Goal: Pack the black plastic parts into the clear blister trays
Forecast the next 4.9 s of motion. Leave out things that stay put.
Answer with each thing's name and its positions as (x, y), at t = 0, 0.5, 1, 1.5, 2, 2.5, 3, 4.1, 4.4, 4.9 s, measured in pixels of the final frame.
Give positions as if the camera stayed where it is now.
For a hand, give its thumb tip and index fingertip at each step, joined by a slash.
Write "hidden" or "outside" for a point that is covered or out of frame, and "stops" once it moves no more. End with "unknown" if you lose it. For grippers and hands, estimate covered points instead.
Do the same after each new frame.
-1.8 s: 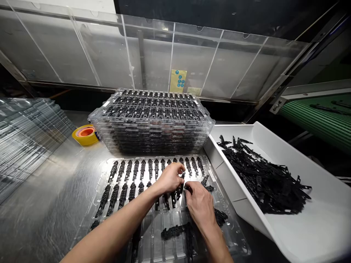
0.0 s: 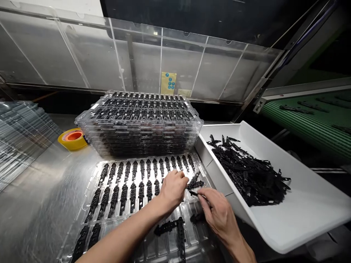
black plastic part: (194, 179) (202, 180) (192, 176) (197, 176) (182, 185) (186, 185) (188, 189) (192, 185) stops
black plastic part: (196, 194) (209, 183) (201, 184) (209, 180) (195, 184) (193, 183) (194, 185) (199, 184) stops
black plastic part: hidden hidden hidden hidden hidden hidden hidden (214, 216) (223, 211) (218, 209)
left hand: (186, 184)/(186, 186) (192, 183)/(196, 181) (186, 179)/(187, 175) (202, 184)/(197, 179) (179, 177)/(184, 177) (183, 179)/(190, 168) (184, 180)/(191, 179) (175, 194)/(176, 194) (180, 196)/(182, 193) (190, 212)/(193, 217)
right hand: (202, 197)/(197, 195) (215, 188)/(208, 182) (205, 186)/(199, 180) (204, 182)/(203, 173) (196, 182)/(192, 176) (197, 182)/(191, 180) (198, 185)/(192, 181) (216, 222)/(210, 212) (225, 221)/(222, 206) (228, 221)/(220, 214)

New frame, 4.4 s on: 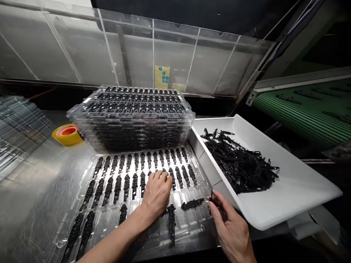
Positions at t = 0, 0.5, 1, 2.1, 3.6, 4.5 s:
black plastic part: (212, 197) (207, 196) (199, 199) (198, 203) stops
bunch of black plastic parts: hidden hidden hidden (230, 174) (152, 204) (146, 212)
left hand: (171, 185)/(173, 183) (181, 199)/(184, 204) (186, 190)/(187, 199) (186, 198)/(190, 201) (151, 176)/(153, 177) (155, 194)/(158, 182)
right hand: (212, 205)/(211, 193) (215, 205)/(208, 199) (204, 211)/(199, 205) (234, 179)/(227, 173) (153, 207)/(150, 187) (191, 201)/(185, 200)

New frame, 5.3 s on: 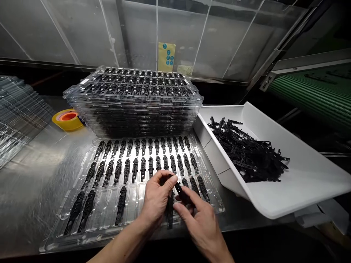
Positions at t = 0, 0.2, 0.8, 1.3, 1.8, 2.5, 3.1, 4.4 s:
bunch of black plastic parts: (169, 186) (167, 184) (154, 200) (148, 190) (138, 190) hidden hidden (132, 195)
black plastic part: (179, 191) (191, 192) (177, 193) (171, 186) (171, 186) (171, 186) (171, 186) hidden
black plastic part: hidden hidden hidden (156, 199) (156, 200) (167, 192) (166, 195) hidden
left hand: (178, 176)/(174, 178) (180, 179)/(177, 183) (167, 209)/(169, 202) (143, 196)/(149, 188) (136, 199)/(144, 190) (160, 211)/(164, 209) (152, 198)/(158, 192) (127, 199)/(131, 201)
right hand: (180, 201)/(179, 188) (183, 193)/(184, 187) (179, 190)/(176, 178) (169, 196)/(166, 198) (168, 199)/(167, 203) (176, 210)/(167, 197) (172, 204)/(166, 194) (152, 189)/(147, 187)

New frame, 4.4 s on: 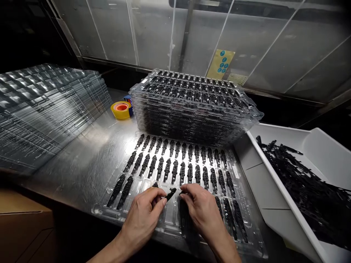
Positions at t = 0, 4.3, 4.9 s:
black plastic part: hidden (126, 186) (140, 194)
left hand: (165, 197)/(167, 200) (117, 191)/(126, 183) (142, 186)/(152, 188)

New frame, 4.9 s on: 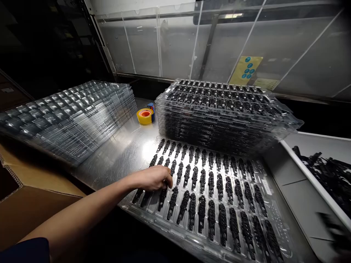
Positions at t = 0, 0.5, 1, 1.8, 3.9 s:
clear blister tray: (204, 191) (204, 191) (204, 191) (204, 191) (197, 206)
black plastic part: (163, 194) (163, 202) (162, 205) stops
black plastic part: hidden (194, 197) (168, 197) (158, 191) (147, 210)
left hand: (165, 187)/(174, 190) (164, 189)/(174, 186) (162, 193)/(169, 187) (155, 197)/(156, 192) (134, 188)/(132, 179)

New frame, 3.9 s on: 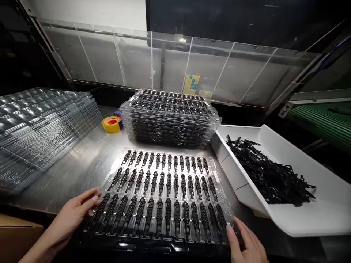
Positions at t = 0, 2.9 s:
clear blister tray: (162, 191) (166, 100)
left hand: (103, 195)/(101, 189) (112, 90)/(110, 89)
right hand: (228, 226)/(232, 217) (243, 111)/(240, 110)

